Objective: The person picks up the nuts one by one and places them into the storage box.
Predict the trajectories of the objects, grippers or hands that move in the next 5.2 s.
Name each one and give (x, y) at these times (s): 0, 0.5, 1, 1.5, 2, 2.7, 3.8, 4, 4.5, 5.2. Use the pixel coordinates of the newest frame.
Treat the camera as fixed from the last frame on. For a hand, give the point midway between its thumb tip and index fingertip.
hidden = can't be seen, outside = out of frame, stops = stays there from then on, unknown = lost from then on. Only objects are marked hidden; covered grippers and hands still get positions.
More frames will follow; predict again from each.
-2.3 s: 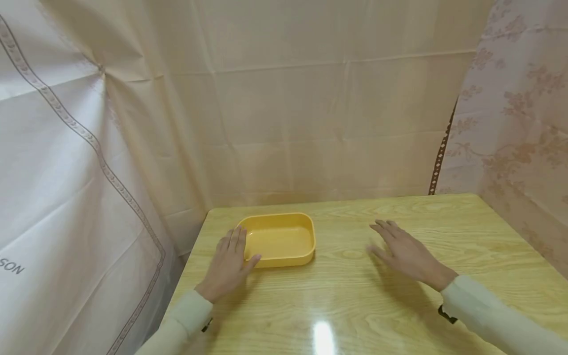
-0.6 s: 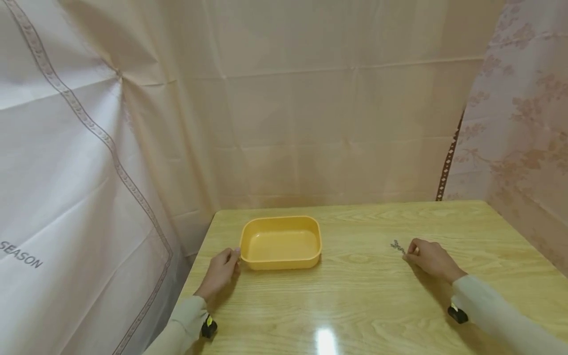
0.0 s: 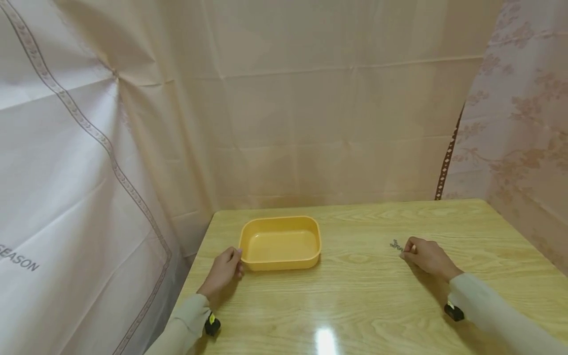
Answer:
small dark metal nut: hidden (406, 256) (405, 256) (405, 256) (401, 250) (389, 246) (377, 244) (375, 244) (368, 243) (358, 242)
right hand: (403, 254) (407, 255) (408, 259) (409, 257) (401, 251) (390, 248) (378, 245) (376, 244) (370, 243) (360, 243)

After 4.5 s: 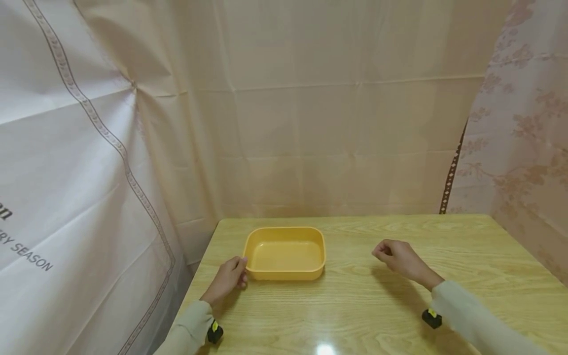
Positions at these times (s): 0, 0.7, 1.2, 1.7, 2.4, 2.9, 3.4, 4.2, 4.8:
small dark metal nut: (373, 253) (362, 252) (355, 251) (349, 253) (344, 254) (336, 255) (331, 256) (325, 258) (322, 261)
right hand: (374, 254) (364, 253) (358, 252) (352, 252) (346, 253) (339, 255) (333, 256) (326, 258) (323, 262)

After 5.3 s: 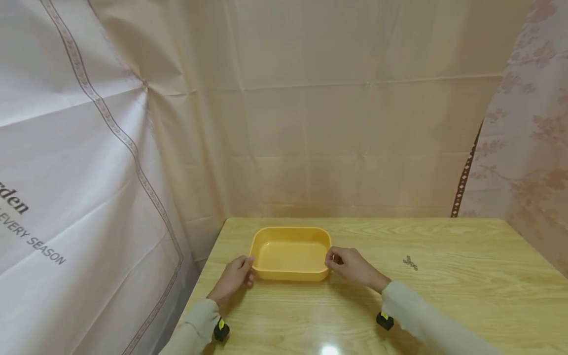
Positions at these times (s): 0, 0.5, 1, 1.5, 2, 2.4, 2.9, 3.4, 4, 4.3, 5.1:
small dark metal nut: (326, 260) (324, 263) (309, 253) stops
right hand: (326, 264) (326, 265) (330, 262) (343, 261) (359, 262) (377, 262) (400, 266) (413, 269) (425, 275) (427, 277) (416, 271)

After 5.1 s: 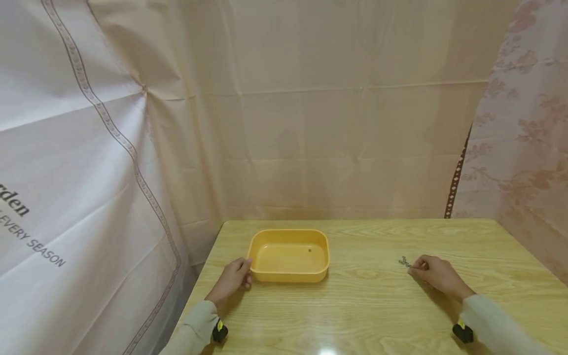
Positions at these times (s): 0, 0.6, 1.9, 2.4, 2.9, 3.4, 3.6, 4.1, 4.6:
small dark metal nut: (411, 269) (411, 269) (412, 272) (408, 270) (401, 268) (394, 265) (391, 264) (385, 262) (378, 262)
right hand: (411, 270) (412, 269) (415, 272) (410, 270) (403, 267) (396, 266) (393, 265) (385, 263) (379, 262)

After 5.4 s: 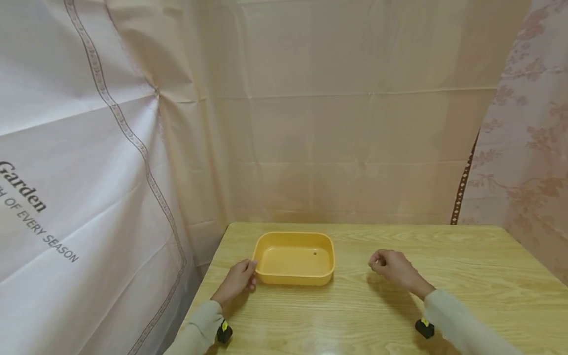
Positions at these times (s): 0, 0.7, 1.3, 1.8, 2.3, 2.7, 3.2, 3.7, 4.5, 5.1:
small dark metal nut: (369, 264) (357, 263) (345, 263) (338, 262) (333, 262) (328, 264) (330, 265) (329, 266) (331, 265) (308, 275)
right hand: (370, 265) (358, 263) (347, 263) (341, 262) (334, 263) (329, 265) (331, 265) (331, 266) (332, 266) (351, 262)

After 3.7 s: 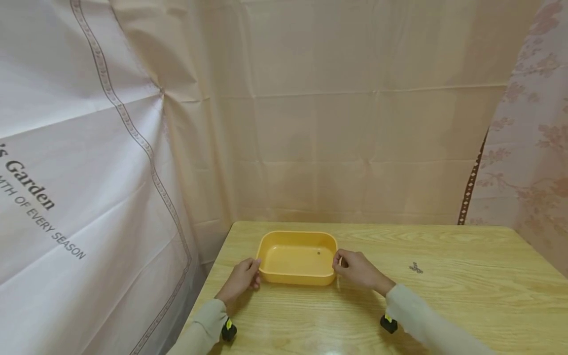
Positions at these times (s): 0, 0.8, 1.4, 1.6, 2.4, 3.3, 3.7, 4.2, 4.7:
small dark metal nut: (333, 265) (335, 264) (311, 275) stops
right hand: (334, 266) (335, 266) (355, 262) (364, 261) (398, 265) (434, 271) (435, 274) (422, 272) (422, 275)

